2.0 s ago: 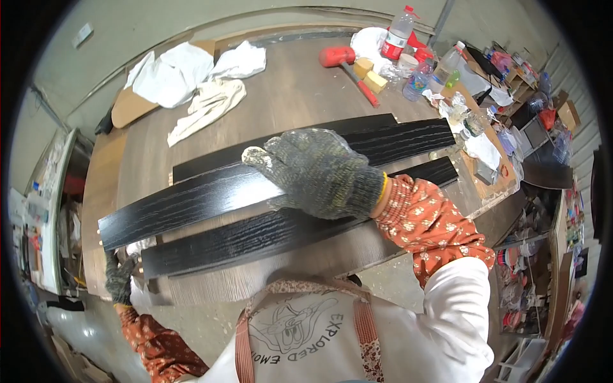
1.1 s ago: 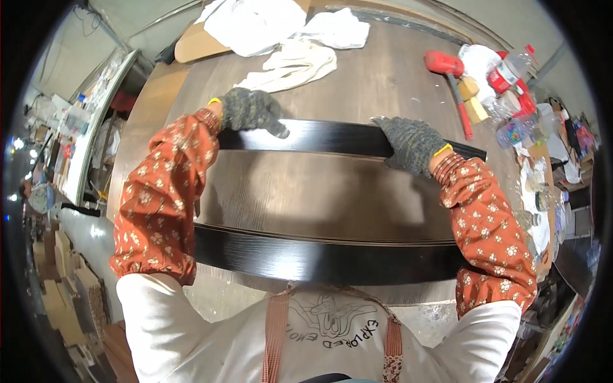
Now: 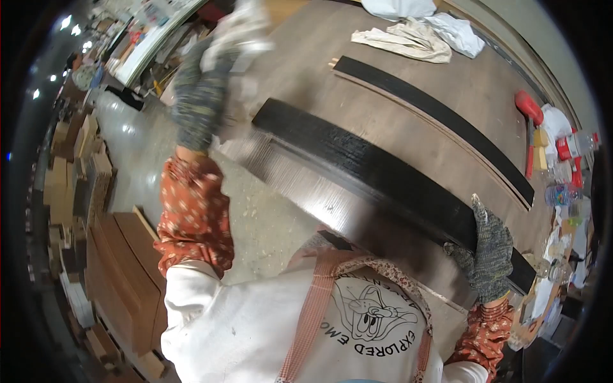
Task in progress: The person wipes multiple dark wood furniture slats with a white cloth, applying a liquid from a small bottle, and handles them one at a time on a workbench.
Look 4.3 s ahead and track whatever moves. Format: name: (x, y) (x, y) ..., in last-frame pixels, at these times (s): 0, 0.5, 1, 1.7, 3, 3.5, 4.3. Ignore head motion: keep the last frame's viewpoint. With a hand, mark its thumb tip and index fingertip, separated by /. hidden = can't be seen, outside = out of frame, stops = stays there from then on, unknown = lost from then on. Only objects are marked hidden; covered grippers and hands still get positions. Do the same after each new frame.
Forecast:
wide black wooden slat: (393, 177) (385, 176) (440, 221) (396, 205) (407, 183) stops
white wiping cloth: (238, 43) (170, 155) (487, 174) (457, 215) (501, 182) (299, 98) (360, 166)
small dark scraper blade: hidden hidden (501, 289) (501, 289) (501, 289) (487, 280) (476, 297)
left hand: (198, 65)/(194, 52) (165, 110)/(156, 104) (394, 168)/(411, 86) (362, 193)/(386, 146) (371, 84)/(399, 69) (255, 93)/(252, 71) (339, 152)/(340, 135)
right hand: (451, 248)/(478, 201) (447, 237)/(476, 190) (390, 231)/(429, 177) (458, 237)/(467, 213) (515, 294)/(521, 292) (475, 285)/(478, 284) (469, 305)/(475, 298)

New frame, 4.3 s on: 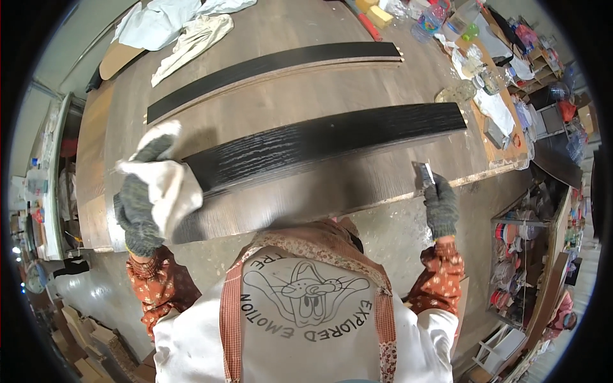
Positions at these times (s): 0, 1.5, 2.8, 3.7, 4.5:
white wiping cloth: (165, 184) (89, 219) (150, 205) (110, 216) (484, 92)
small dark scraper blade: (425, 173) (304, 111) (444, 134) hidden (451, 155)
left hand: (179, 178)/(174, 165) (115, 213)/(100, 200) (163, 188)/(151, 162) (110, 227)/(89, 213) (224, 196)/(214, 153)
right hand: (427, 184)/(429, 174) (308, 139)/(313, 134) (448, 140)/(449, 142) (348, 112)/(341, 88) (478, 116)/(485, 102)

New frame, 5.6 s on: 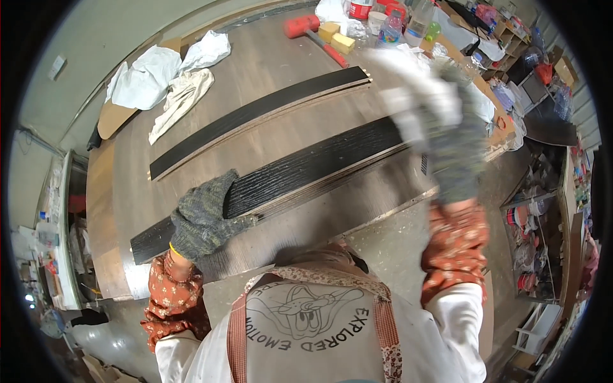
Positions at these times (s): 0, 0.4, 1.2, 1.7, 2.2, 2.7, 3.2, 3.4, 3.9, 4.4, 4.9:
wide black wooden slat: (292, 172) (303, 169) (276, 168) (269, 175) (257, 184) (306, 166) (338, 151) (338, 151) (338, 151) (338, 151) (329, 163)
white wiping cloth: (417, 91) (445, 110) (392, 114) (109, 225) (130, 223) (142, 222) (145, 214) stops
small dark scraper blade: (424, 164) (424, 164) hidden hidden hidden (434, 157) (411, 188) (421, 190) (418, 153) (402, 142) (428, 114)
left hand: (256, 217)/(238, 173) (258, 216)/(240, 167) (393, 121)/(378, 99) (122, 226)/(103, 215) (139, 229)/(131, 215) (125, 221)/(115, 214) (156, 193)/(151, 175) (188, 195)/(182, 172) (356, 186)/(351, 142) (377, 169)/(389, 142) (296, 207)/(285, 151)
right hand: (433, 108)/(441, 82) (445, 126)/(447, 111) (402, 125)/(397, 109) (387, 118)/(380, 105) (396, 121)/(390, 111) (439, 158)/(441, 150) (419, 209)/(414, 192) (425, 202)/(423, 184) (437, 161)/(431, 152) (422, 152)/(424, 134) (430, 132)/(431, 127)

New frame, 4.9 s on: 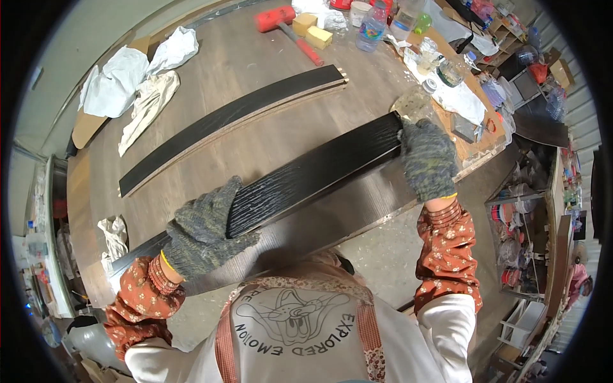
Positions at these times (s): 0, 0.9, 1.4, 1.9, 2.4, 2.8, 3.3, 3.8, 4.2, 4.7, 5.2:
wide black wooden slat: (283, 187) (274, 200) (219, 214) (196, 225) (162, 250) (160, 252) (175, 243) (177, 237) (163, 245) (142, 260) (145, 260)
small dark scraper blade: (398, 121) (377, 121) (373, 121) (287, 179) (199, 208) (189, 213) (339, 154) (322, 133) (246, 165) (159, 211) (134, 254)
left hand: (250, 238)/(233, 179) (245, 247)/(232, 185) (140, 282)/(120, 245) (140, 286)/(117, 249) (143, 280)/(114, 243) (148, 279)/(127, 238) (145, 281)/(118, 238) (139, 286)/(111, 241) (137, 287)/(110, 244) (139, 275)/(110, 245) (135, 272)/(122, 236)
right hand: (400, 144)/(401, 138) (383, 139)/(385, 121) (373, 136)/(376, 121) (268, 204)/(264, 187) (200, 230)/(199, 220) (190, 230)/(190, 217) (329, 169)/(341, 164) (326, 149)/(331, 137) (197, 229)/(192, 221) (175, 243)/(165, 225) (155, 265)/(136, 252)

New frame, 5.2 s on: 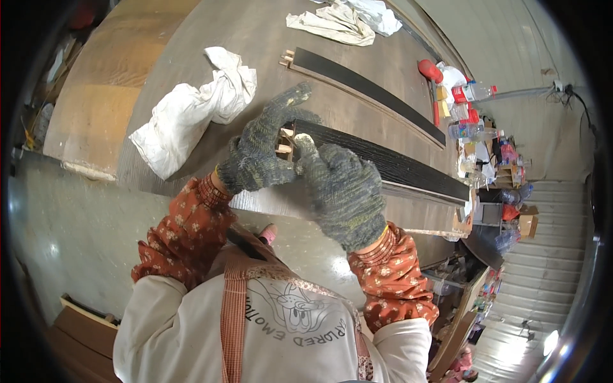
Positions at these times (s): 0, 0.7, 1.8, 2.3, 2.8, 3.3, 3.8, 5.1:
wide black wooden slat: (395, 168) (402, 164) (395, 166) (388, 163) (382, 163) (397, 168) (399, 169) (397, 161)
small dark scraper blade: (294, 131) hidden (417, 162) (409, 157) (399, 151) (440, 177) (460, 184) hidden
left hand: (305, 155)/(302, 102) (300, 172)/(295, 102) (303, 172)/(294, 100) (306, 156)/(305, 100) (303, 164)/(302, 101) (306, 176)/(295, 99) (308, 180)/(277, 89) (306, 177)/(283, 92)
right hand: (336, 167)/(322, 137) (362, 173)/(360, 153) (417, 175)/(422, 163) (384, 178)/(391, 154) (373, 168)/(378, 154) (422, 174)/(427, 169) (451, 184)/(454, 181) (383, 180)/(390, 166)

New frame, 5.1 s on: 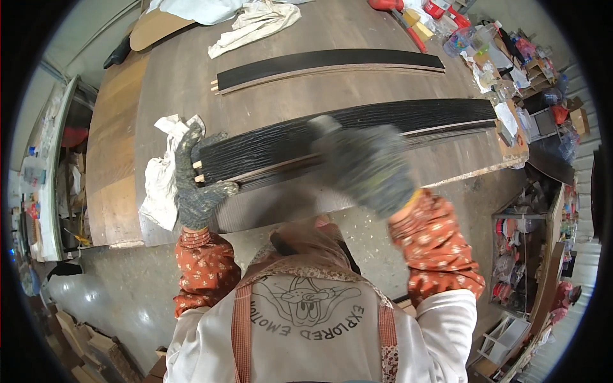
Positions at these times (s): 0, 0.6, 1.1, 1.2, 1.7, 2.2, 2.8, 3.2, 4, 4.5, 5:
wide black wooden slat: (350, 120) (332, 129) (332, 131) (316, 132) (312, 132) (307, 133) (312, 132) (328, 129) (376, 120) (371, 118) (356, 122)
small dark scraper blade: hidden hidden (319, 134) (297, 141) (301, 142) (244, 162) hidden hidden hidden hidden (495, 112)
left hand: (240, 189)/(197, 128) (248, 182)/(212, 126) (237, 158)/(230, 120) (249, 170)/(226, 122) (251, 180)/(224, 119) (243, 172)/(227, 121) (216, 157)/(233, 134) (230, 164)/(218, 132) (220, 192)/(177, 138) (194, 171)/(158, 137) (163, 174)/(135, 153)
right hand: (349, 148)/(348, 129) (313, 160)/(300, 127) (316, 149)/(315, 125) (307, 157)/(306, 132) (305, 155)/(308, 130) (264, 175)/(252, 145) (249, 204)/(227, 171) (232, 194)/(217, 157) (464, 102)/(466, 96) (492, 112)/(489, 110) (495, 119)/(495, 118)

